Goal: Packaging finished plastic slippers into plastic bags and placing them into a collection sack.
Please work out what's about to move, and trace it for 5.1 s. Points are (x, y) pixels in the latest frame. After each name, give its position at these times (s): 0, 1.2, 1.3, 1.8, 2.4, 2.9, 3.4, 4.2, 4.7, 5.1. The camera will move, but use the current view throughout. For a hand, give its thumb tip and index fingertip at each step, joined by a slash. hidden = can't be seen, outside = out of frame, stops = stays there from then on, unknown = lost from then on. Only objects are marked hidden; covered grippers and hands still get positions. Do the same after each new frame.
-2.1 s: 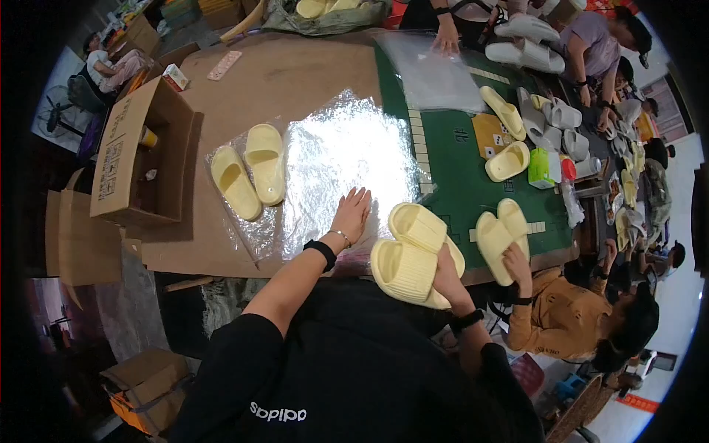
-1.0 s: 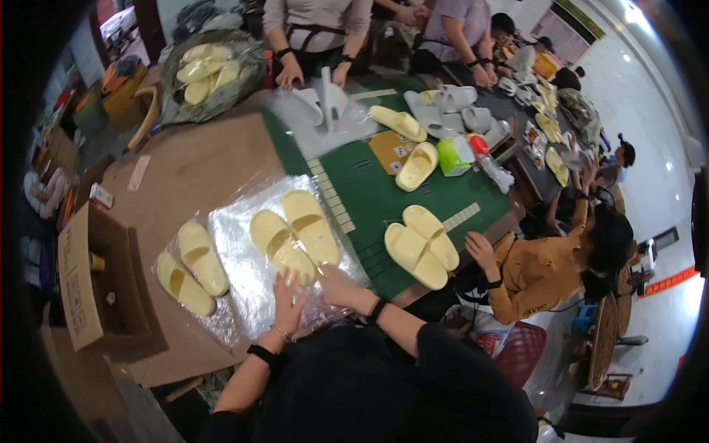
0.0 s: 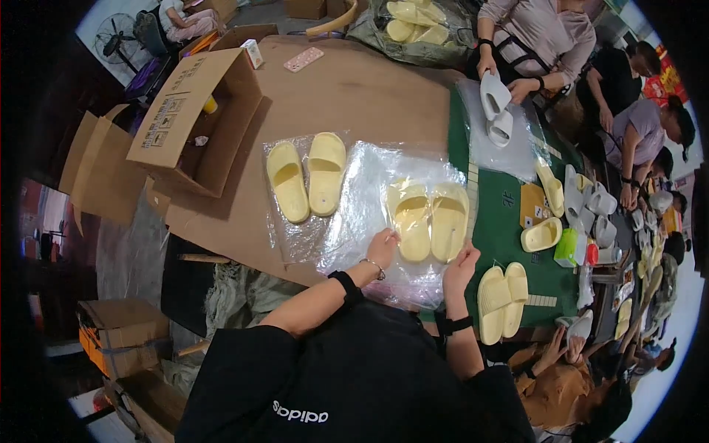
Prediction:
pair of yellow slippers: (429, 220) (303, 158) stops
pair of yellow slippers: (502, 301) (502, 301) (502, 301) (503, 300) (481, 295) (481, 294) (486, 307) (457, 310) (448, 258) (426, 203)
clear plastic bag: (423, 233) (297, 168) (298, 164) (297, 173) stops
clear plastic bag: hidden (396, 215) (396, 215) (407, 220) (410, 218) (412, 217) (409, 212) (406, 209) (417, 215) (426, 224)
left hand: (394, 238)/(395, 235) (305, 223)/(315, 198) (302, 220)/(312, 195) (361, 276)/(377, 254) (366, 272)/(376, 251) (369, 263)/(379, 253) (394, 257)/(400, 246) (389, 247)/(398, 234) (420, 257)/(430, 244) (406, 289)/(420, 282)
right hand: (463, 251)/(466, 245) (412, 283)/(432, 255) (419, 284)/(439, 258) (499, 318)/(511, 316) (473, 301)/(483, 297) (473, 301)/(483, 297) (484, 322)/(490, 314) (463, 323)/(465, 312) (450, 266)/(452, 258) (425, 208)/(431, 206)

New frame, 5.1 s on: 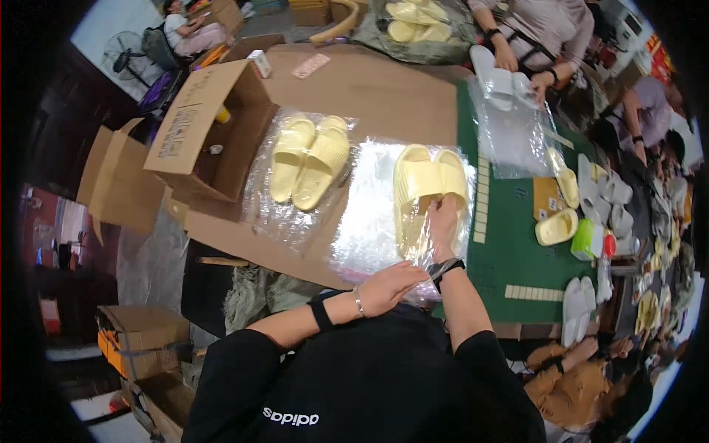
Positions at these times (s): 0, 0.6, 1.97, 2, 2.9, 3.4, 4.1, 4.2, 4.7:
pair of yellow slippers: (430, 197) (315, 178) (307, 177) stops
yellow slipper: (556, 227) (556, 227) (551, 224) (550, 224) (516, 255) (522, 272) (533, 284) (533, 285) (537, 302)
yellow slipper: (565, 179) (565, 179) (565, 179) (565, 179) (565, 179) (565, 179) (565, 179) (565, 179) (509, 255)
clear plastic bag: (427, 216) (310, 193) (307, 189) stops
left hand: (412, 283)/(426, 275) (320, 223)/(308, 194) (398, 276)/(413, 246) (401, 274)/(417, 245) (401, 276)/(419, 243) (394, 272)/(407, 236) (388, 278)/(401, 242) (383, 276)/(395, 241) (388, 273)/(402, 239)
right hand: (430, 203)/(436, 200) (316, 258)/(318, 254) (536, 240)/(533, 243) (542, 247)/(538, 248) (508, 281)/(505, 284) (505, 302)/(511, 300) (520, 271)/(519, 278) (514, 277)/(515, 282) (526, 289)/(521, 294)

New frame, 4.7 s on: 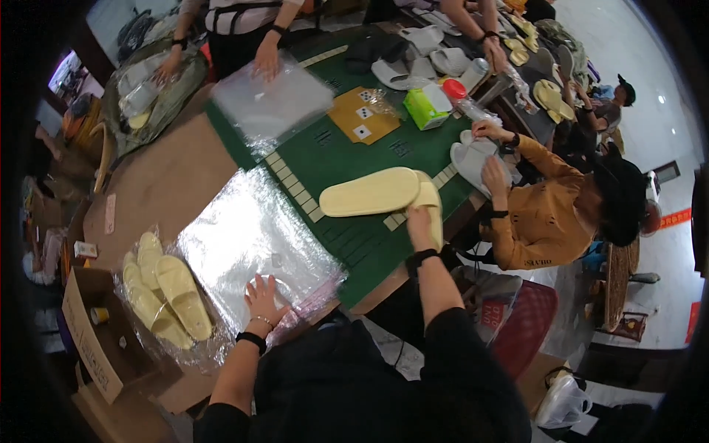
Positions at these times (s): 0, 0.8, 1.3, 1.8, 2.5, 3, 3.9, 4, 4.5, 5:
yellow slipper: (427, 210) (417, 182) (379, 174) (392, 178) (398, 214) (394, 231) (389, 227) (386, 229) (359, 254) (355, 245)
yellow slipper: (370, 192) (379, 193) (379, 193) (351, 204) (368, 249) (369, 261) (366, 261) (366, 266) (356, 309) (340, 297)
left hand: (289, 309)/(272, 276) (290, 310)/(273, 277) (292, 310)/(274, 277) (289, 327)/(270, 292) (288, 286)/(273, 271) (273, 287)/(266, 279) (270, 290)/(270, 281) (270, 286)/(271, 276) (291, 257)/(286, 240) (308, 263)/(301, 241)
right hand: (412, 204)/(412, 210) (431, 179)/(422, 176) (376, 174)/(379, 178) (370, 198)/(388, 182) (395, 233)/(396, 224) (387, 255)/(392, 236) (387, 251)/(389, 235) (385, 255)/(386, 237) (372, 284)/(365, 267) (361, 275)/(351, 259)

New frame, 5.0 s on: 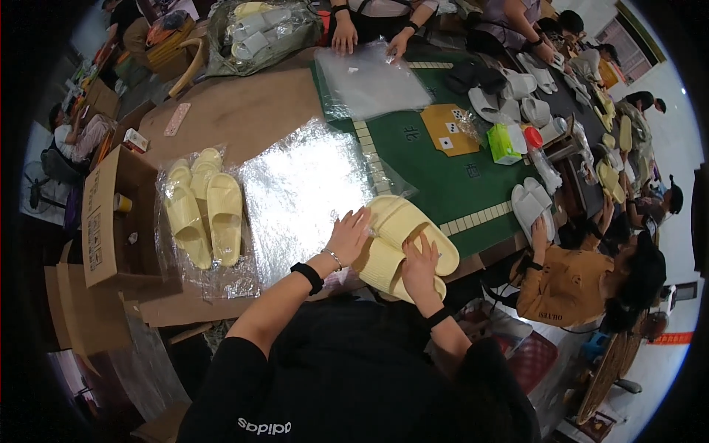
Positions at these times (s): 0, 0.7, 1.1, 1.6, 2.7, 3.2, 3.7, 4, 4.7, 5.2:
yellow slipper: (413, 233) (384, 212) (354, 184) (337, 181) (337, 185) (340, 204) (315, 213) (282, 211) (227, 193) (234, 202)
yellow slipper: (390, 269) (347, 243) (325, 219) (311, 204) (314, 211) (305, 210) (283, 214) (250, 217) (204, 209) (211, 209)
clear plastic bag: (321, 199) (328, 197) (334, 194) (321, 205) (335, 207) (332, 212) (311, 217) (281, 221) (231, 211) (236, 216)
left hand: (366, 232)/(367, 210) (382, 245)/(386, 219) (397, 266)/(404, 239) (356, 250)/(348, 221) (320, 228)/(328, 234) (310, 229)/(297, 226) (282, 245)/(270, 235) (244, 256)/(234, 244) (193, 243)/(172, 238) (198, 241)/(182, 241)
right hand: (407, 262)/(405, 243) (381, 239)/(380, 225) (344, 195)/(346, 180) (332, 221)/(335, 199) (377, 210)/(376, 207) (379, 215)/(372, 213) (338, 248)/(331, 234) (296, 263)/(293, 243) (239, 242)/(251, 228) (244, 247)/(250, 242)

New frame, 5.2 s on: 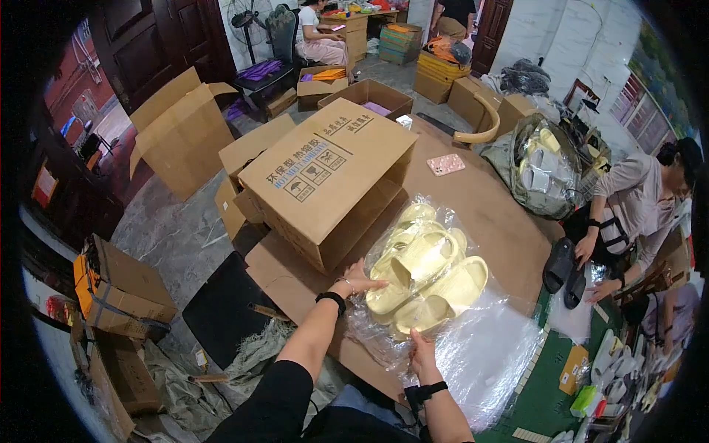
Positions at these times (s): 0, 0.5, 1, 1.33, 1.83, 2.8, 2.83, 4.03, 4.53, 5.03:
yellow slipper: (443, 296) (418, 289) (434, 290) (435, 292) (427, 296) (413, 340) (408, 342) (281, 378) (276, 388) (274, 393)
yellow slipper: (412, 269) (391, 252) (406, 262) (403, 267) (388, 287) (366, 374) (361, 376) (261, 400) (265, 407) (262, 415)
bagged pair of yellow slippers: (414, 227) (426, 263) (436, 282) (432, 289) (425, 311) (372, 387) (368, 389) (263, 393) (270, 396) (273, 400)
clear plastic bag: (419, 293) (398, 280) (412, 286) (410, 290) (403, 307) (390, 371) (386, 374) (277, 397) (280, 402) (283, 405)
green woven sack: (266, 354) (266, 354) (266, 354) (266, 354) (266, 354) (266, 354) (266, 354) (266, 354) (266, 354) (297, 352)
left hand: (386, 287)/(360, 257) (372, 275)/(365, 276) (384, 284)/(383, 284) (381, 303)/(381, 295) (372, 336)/(381, 331) (364, 417)/(371, 413) (359, 420)/(366, 415) (282, 426)/(290, 423) (299, 426)/(304, 426) (294, 437)/(295, 435)
right hand: (413, 331)/(415, 328) (397, 323)/(398, 323) (420, 331)/(416, 317) (422, 335)/(414, 323) (430, 354)/(416, 344) (423, 399)/(411, 391) (418, 401)/(406, 393) (291, 403)/(292, 404) (293, 393)/(295, 398) (301, 356)/(307, 343)

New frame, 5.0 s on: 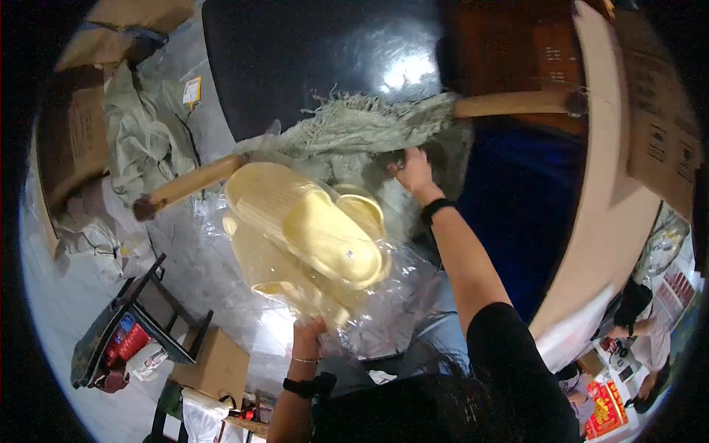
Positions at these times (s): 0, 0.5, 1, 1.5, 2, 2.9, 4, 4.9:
yellow slipper: (310, 221) (335, 213) (478, 152) (421, 141) (363, 169) hidden hidden hidden
yellow slipper: (277, 271) (305, 279) (428, 191) (377, 175) (333, 187) hidden hidden hidden
bagged pair of yellow slippers: (316, 249) (316, 255) (315, 264) (315, 264) (301, 273) (289, 280) hidden hidden
clear plastic bag: (321, 255) (331, 251) (456, 206) (401, 171) (359, 193) hidden hidden hidden
green woven sack: (377, 155) (404, 156) (325, 189) (353, 215) (380, 205) (371, 213) (434, 336) (386, 314)
left hand: (320, 323)/(321, 317) (348, 343)/(345, 328) (447, 281)/(450, 260) (380, 228)/(384, 226) (326, 242)/(316, 229) (266, 287)/(263, 284) (343, 313)/(340, 299) (251, 238)/(242, 214)
right hand: (383, 168)/(398, 150) (402, 255)/(399, 244) (414, 322)/(407, 303) (419, 322)/(417, 316) (448, 321)/(446, 309) (439, 327)/(437, 316) (430, 311)/(428, 305) (464, 377)/(471, 366)

